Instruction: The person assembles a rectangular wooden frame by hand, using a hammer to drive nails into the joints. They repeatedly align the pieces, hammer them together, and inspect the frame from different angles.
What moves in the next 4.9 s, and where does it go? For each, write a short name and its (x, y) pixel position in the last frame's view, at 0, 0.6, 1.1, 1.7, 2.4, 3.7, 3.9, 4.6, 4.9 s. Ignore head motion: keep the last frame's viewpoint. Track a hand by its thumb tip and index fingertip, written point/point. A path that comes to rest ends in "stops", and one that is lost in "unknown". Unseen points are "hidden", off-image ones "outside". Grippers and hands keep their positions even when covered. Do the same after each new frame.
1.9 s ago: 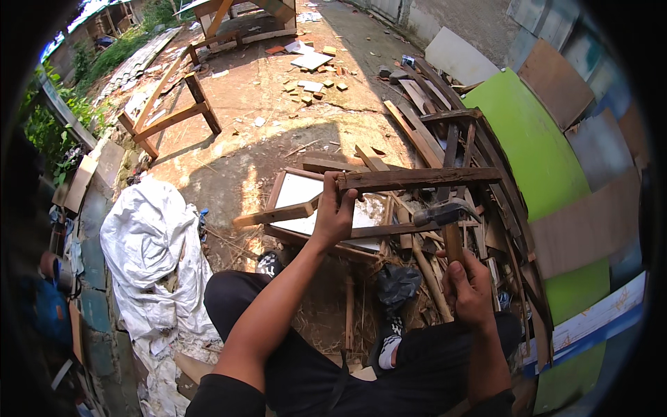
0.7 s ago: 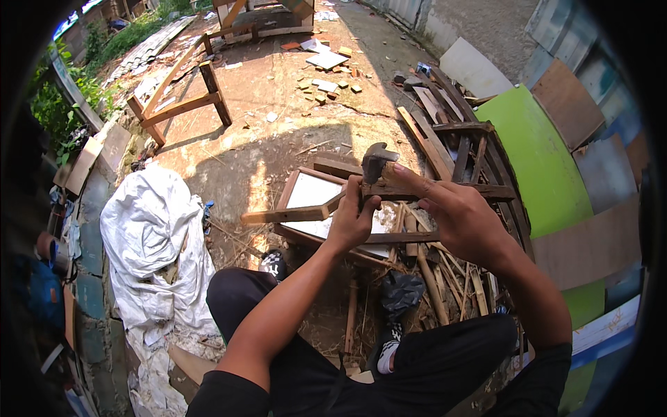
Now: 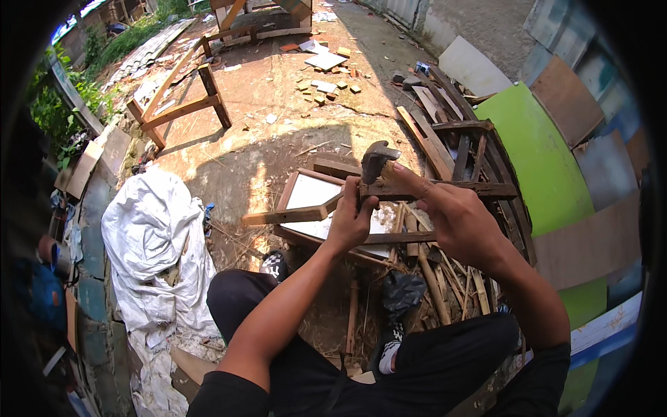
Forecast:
claw hammer with wooden handle: (409, 183) (434, 156) (406, 191) (421, 165) (409, 190) (434, 149) (427, 181) (458, 156) (455, 154)
right hand: (434, 205)/(402, 167) (442, 194)/(421, 149) (436, 208)/(405, 170) (447, 193)/(423, 147) (433, 219)/(403, 178) (450, 183)/(437, 127) (440, 210)/(420, 164) (445, 192)/(428, 144) (441, 197)/(422, 149)

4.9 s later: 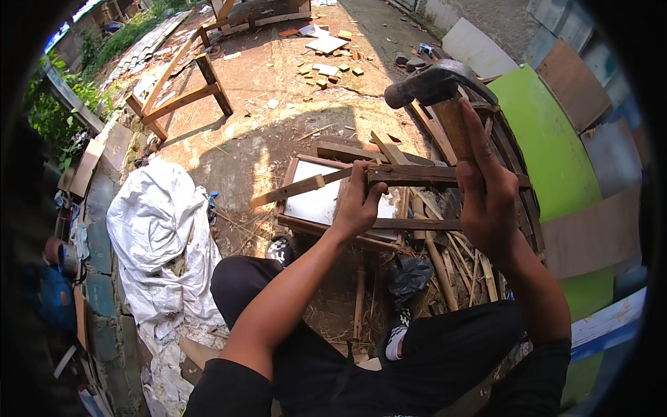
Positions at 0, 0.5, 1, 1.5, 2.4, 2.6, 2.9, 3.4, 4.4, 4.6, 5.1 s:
claw hammer with wooden handle: (456, 131) (434, 168) (563, 197) (543, 193) (516, 171) (513, 169) (513, 168) (513, 166) (501, 165) (501, 164) (509, 167)
dark U-shaped wooden frame: (411, 176) (408, 173) (406, 142) (362, 169) (377, 180) (372, 179) (372, 179) (370, 178) (367, 178) stops
left hand: (383, 182)/(372, 169) (381, 177)/(372, 167) (344, 135)/(363, 150) (281, 130)/(315, 126) (289, 149)/(318, 142) (286, 144)/(314, 137) (283, 142)/(312, 135) (278, 138)/(307, 133) (279, 133)/(304, 132) (276, 136)/(303, 133) (276, 147)/(309, 127)
right hand: (443, 177)/(420, 126) (450, 186)/(441, 139) (568, 188)/(565, 171) (541, 169)/(529, 175) (478, 146)/(477, 147) (474, 147)/(477, 146) (474, 147)/(475, 147) (477, 145)/(473, 147) (474, 140)/(467, 152) (471, 142)/(466, 149) (480, 143)/(471, 149)

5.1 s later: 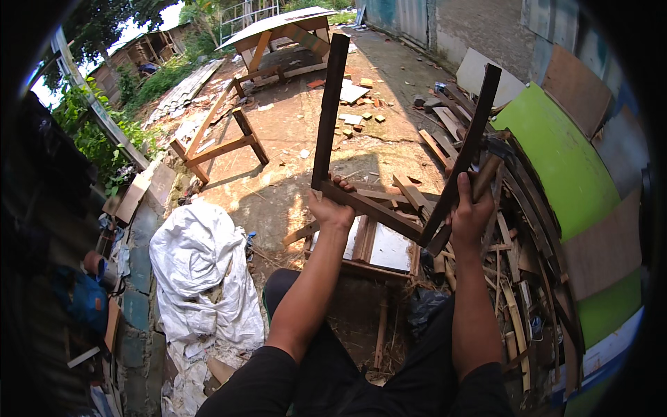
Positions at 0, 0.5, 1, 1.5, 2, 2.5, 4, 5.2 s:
claw hammer with wooden handle: (477, 188) (474, 191) (428, 229) (409, 256) stops
dark U-shaped wooden frame: (373, 214) (369, 214) (324, 202) (338, 215) (362, 233) (360, 226) (363, 224) (375, 234)
left hand: (305, 192)/(330, 175) (298, 183)/(321, 175) (291, 175)/(304, 170) (304, 177)/(321, 181) (338, 186)/(356, 189) (326, 180)/(347, 186) (335, 178)/(357, 190) (350, 192)/(370, 198)
right hand: (464, 172)/(460, 179) (472, 171)/(460, 180) (427, 227)/(430, 233) (410, 248)/(417, 246) (434, 324)/(429, 325) (435, 309)/(429, 309) (447, 312)/(449, 312) (447, 290)/(445, 288)

